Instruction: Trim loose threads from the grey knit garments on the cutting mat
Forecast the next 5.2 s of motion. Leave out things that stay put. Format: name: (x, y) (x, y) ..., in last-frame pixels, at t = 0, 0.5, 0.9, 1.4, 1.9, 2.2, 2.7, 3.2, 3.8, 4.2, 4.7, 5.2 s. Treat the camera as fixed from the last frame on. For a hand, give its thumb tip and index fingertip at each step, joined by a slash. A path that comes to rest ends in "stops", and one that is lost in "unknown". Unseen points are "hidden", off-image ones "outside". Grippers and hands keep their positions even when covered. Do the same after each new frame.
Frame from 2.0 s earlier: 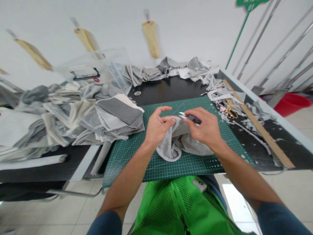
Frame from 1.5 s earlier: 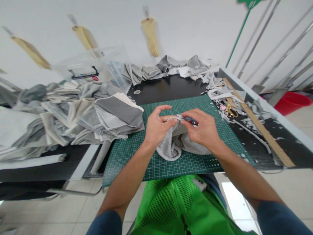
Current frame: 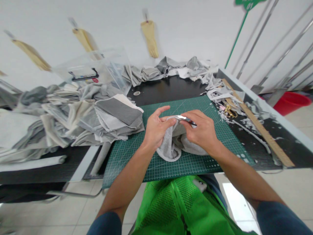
black thread snips: (186, 119) (186, 119) (185, 120) (190, 117) (195, 117) (194, 118) (194, 118) (188, 117) (187, 118) (187, 119) (187, 119) (193, 115)
left hand: (179, 119)/(170, 108) (180, 119)/(171, 108) (181, 120)/(171, 107) (180, 120)/(170, 107) (177, 128)/(174, 120) (170, 129)/(161, 129) (174, 120)/(160, 120) (173, 117)/(167, 111) (175, 118)/(169, 110) (175, 118)/(169, 109) stops
right hand: (184, 121)/(179, 118) (184, 120)/(179, 119) (183, 122)/(179, 119) (183, 120)/(182, 113) (186, 118)/(187, 119) (186, 121)/(186, 122) (185, 120)/(185, 119) (184, 120)/(181, 114) (184, 120)/(179, 116) (184, 119)/(179, 117) (183, 121)/(179, 117) (185, 118)/(185, 112)

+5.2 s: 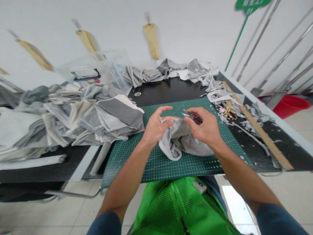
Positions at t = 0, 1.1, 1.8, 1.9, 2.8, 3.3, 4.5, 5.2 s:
black thread snips: (193, 117) (187, 121) stops
right hand: (185, 120)/(185, 114) (181, 123)/(179, 117) (182, 122)/(179, 118) (182, 122)/(179, 117) (183, 121)/(179, 118) stops

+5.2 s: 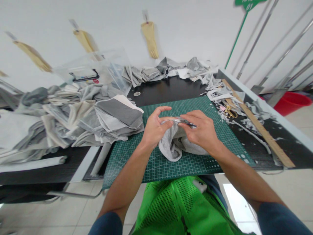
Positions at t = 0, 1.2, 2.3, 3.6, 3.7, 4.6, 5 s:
black thread snips: (186, 122) (200, 116) (191, 122) (192, 116) (191, 117) (187, 119) (186, 119)
left hand: (177, 122)/(171, 109) (179, 122)/(172, 111) (174, 128)/(175, 115) (170, 119)/(160, 117) (169, 118)/(160, 114) (171, 119)/(165, 111) (172, 119)/(166, 110)
right hand: (181, 123)/(178, 119) (186, 116)/(189, 107) (178, 124)/(179, 125) (184, 118)/(183, 111) (184, 119)/(182, 110) (182, 122)/(179, 116) (183, 120)/(179, 116)

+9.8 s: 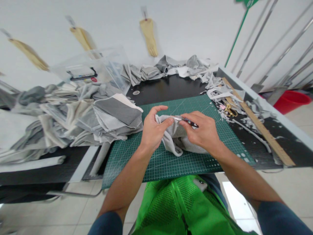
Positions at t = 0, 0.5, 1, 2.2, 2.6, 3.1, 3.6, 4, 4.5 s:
black thread snips: (187, 121) (187, 121) (187, 122) (192, 116) (187, 121) stops
right hand: (181, 122)/(179, 119) (182, 122)/(178, 119) (181, 122)/(179, 119) (183, 120)/(185, 114) (180, 122)/(179, 118) stops

